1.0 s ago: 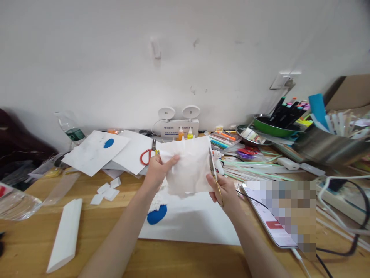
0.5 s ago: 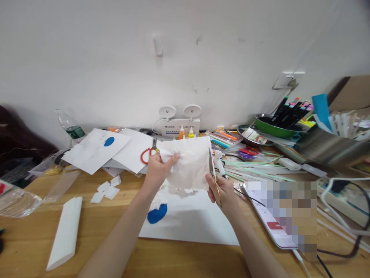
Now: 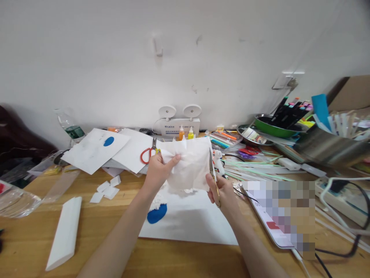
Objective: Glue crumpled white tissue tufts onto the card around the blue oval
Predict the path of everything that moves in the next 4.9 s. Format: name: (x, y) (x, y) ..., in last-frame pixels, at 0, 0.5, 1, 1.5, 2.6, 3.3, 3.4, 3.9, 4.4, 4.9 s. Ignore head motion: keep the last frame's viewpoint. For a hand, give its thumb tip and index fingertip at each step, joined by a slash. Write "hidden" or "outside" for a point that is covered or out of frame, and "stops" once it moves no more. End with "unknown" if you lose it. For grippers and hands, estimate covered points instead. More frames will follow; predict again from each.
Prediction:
white tissue sheet: (188, 164) (191, 165) (193, 174) (194, 174) (192, 175) (192, 174) (192, 173) (189, 174) (190, 178) (192, 179)
gold-handled scissors: (214, 178) (218, 180) (219, 182) (218, 181) (216, 183) (215, 183) (215, 183) (214, 182) (211, 185) (208, 185)
left hand: (180, 156)/(177, 155) (183, 159)/(180, 159) (185, 161)/(184, 161) (188, 164)/(187, 163) (198, 171)/(191, 162) (198, 170)/(190, 163) (198, 170)/(190, 164) (194, 166)/(188, 155) (198, 167)/(193, 162) (196, 165)/(192, 163)
right hand: (206, 174)/(212, 190) (209, 175)/(212, 190) (210, 176)/(213, 190) (209, 174)/(211, 188) (206, 176)/(210, 192) (207, 177)/(212, 194) (206, 177)/(212, 194) (204, 176)/(212, 192) (202, 179)/(209, 193) (199, 181)/(205, 195)

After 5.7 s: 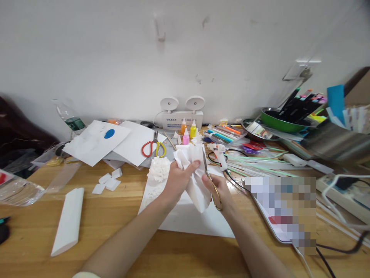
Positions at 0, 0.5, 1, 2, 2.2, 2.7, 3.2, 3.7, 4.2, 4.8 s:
gold-handled scissors: (210, 180) (210, 180) (210, 180) (209, 179) (209, 179) (211, 180) (213, 178) (213, 177) (214, 174) (225, 166)
left hand: (199, 161)/(195, 160) (199, 161)/(196, 161) (199, 161)/(195, 160) (196, 158)/(195, 158) (196, 159)/(194, 159) (198, 160)/(197, 160) (203, 164)/(199, 165) (202, 163)/(199, 165) (198, 160)/(196, 160) (191, 160)/(191, 160)
right hand: (200, 176)/(206, 189) (201, 175)/(205, 189) (200, 174)/(206, 189) (199, 174)/(203, 189) (199, 173)/(203, 188) (202, 175)/(207, 189) (204, 173)/(207, 188) (202, 174)/(206, 187) (207, 169)/(205, 182) (210, 167)/(212, 170)

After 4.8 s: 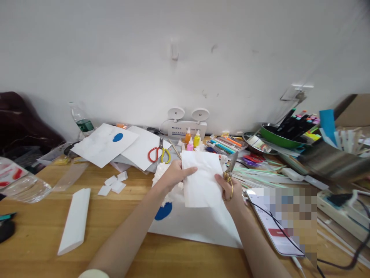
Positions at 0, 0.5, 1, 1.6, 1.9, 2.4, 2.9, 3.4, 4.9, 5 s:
white tissue sheet: (202, 178) (217, 174) (203, 164) (188, 150) (193, 155) (195, 156) (194, 156) (194, 155) (197, 156) (197, 158)
gold-handled scissors: (229, 175) (245, 173) (233, 174) (205, 187) (206, 189) (207, 189) (207, 189) (206, 188) (209, 189) (210, 188)
left hand: (199, 167)/(198, 167) (227, 215)/(231, 189) (197, 165)/(203, 160) (180, 152)/(190, 146) (185, 157)/(198, 154) (185, 158)/(196, 153) (187, 158)/(197, 154) (186, 157)/(194, 149) (189, 159)/(196, 151) (190, 161)/(198, 154)
right hand: (215, 175)/(217, 178) (229, 170)/(230, 176) (223, 173)/(219, 177) (196, 183)/(193, 185) (198, 184)/(195, 188) (199, 185)/(196, 188) (198, 185)/(196, 188) (199, 183)/(198, 191) (201, 184)/(200, 193) (202, 183)/(202, 193)

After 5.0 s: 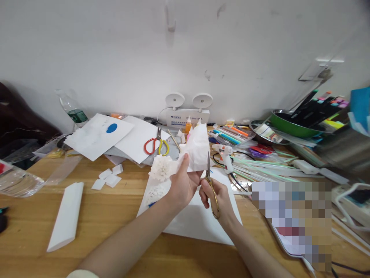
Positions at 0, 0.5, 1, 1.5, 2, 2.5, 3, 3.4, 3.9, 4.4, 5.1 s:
white tissue sheet: (197, 150) (200, 156) (200, 156) (200, 157) (200, 155) (201, 155) (202, 157) (205, 160) (207, 163) (207, 162) (206, 160)
gold-handled scissors: (210, 185) (214, 184) (215, 185) (215, 184) (214, 183) (214, 182) (216, 182) (220, 181) (221, 180) stops
left hand: (188, 153)/(198, 145) (192, 156)/(210, 153) (193, 159)/(221, 167) (193, 159)/(215, 162) (193, 159)/(208, 156) (194, 157)/(209, 154) (194, 159)/(213, 160) (201, 161)/(218, 165) (204, 164)/(217, 166) (204, 165)/(208, 161) (203, 163)/(210, 160)
right hand: (201, 179)/(201, 190) (205, 179)/(205, 191) (206, 178)/(207, 192) (205, 176)/(207, 192) (206, 176)/(208, 194) (205, 175)/(206, 193) (208, 176)/(208, 193) (211, 176)/(211, 190) (213, 174)/(213, 190) (213, 174)/(215, 192) (212, 173)/(212, 191)

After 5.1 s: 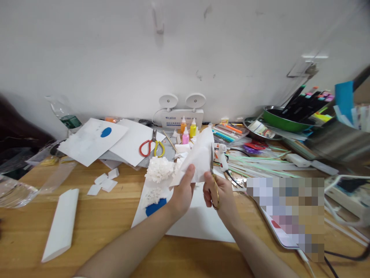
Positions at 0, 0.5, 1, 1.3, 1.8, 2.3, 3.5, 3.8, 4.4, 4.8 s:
white tissue sheet: (199, 159) (200, 161) (203, 163) (205, 164) (205, 165) (204, 165) (205, 166) (208, 169) (207, 167) (206, 167)
gold-handled scissors: (213, 177) (215, 177) (218, 176) (222, 176) (221, 175) (221, 173) (223, 173) (228, 172) (226, 170) (225, 170)
left hand: (195, 163)/(203, 160) (195, 165)/(203, 162) (197, 166)/(205, 164) (201, 169)/(211, 169) (201, 169)/(209, 165) (201, 169)/(205, 161) (203, 170)/(212, 169) (207, 175)/(219, 179) (206, 175)/(217, 178) (204, 174)/(213, 173)
right hand: (205, 172)/(206, 190) (208, 172)/(209, 189) (211, 170)/(212, 189) (214, 169)/(215, 188) (213, 168)/(214, 185) (213, 167)/(214, 185) (214, 166)/(216, 186) (221, 163)/(221, 184) (218, 165)/(220, 183) (217, 164)/(221, 184)

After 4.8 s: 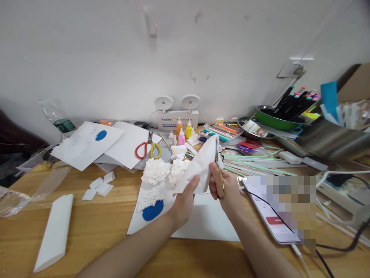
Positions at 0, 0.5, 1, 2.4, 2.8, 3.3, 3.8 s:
white tissue sheet: (200, 168) (203, 172) (203, 172) (177, 149) (174, 149) (179, 151) (180, 153)
gold-handled scissors: (219, 170) (224, 171) (223, 169) (198, 188) (197, 190) (198, 187) (198, 187)
left hand: (199, 174)/(207, 174) (202, 177)/(214, 178) (203, 177)/(214, 179) (170, 151)/(184, 143) (170, 152)/(185, 143) (174, 155)/(189, 147) (176, 155)/(189, 148)
right hand: (211, 164)/(215, 184) (217, 162)/(219, 183) (217, 162)/(218, 183) (188, 182)/(187, 190) (186, 185)/(186, 192) (188, 183)/(188, 193) (188, 182)/(190, 194)

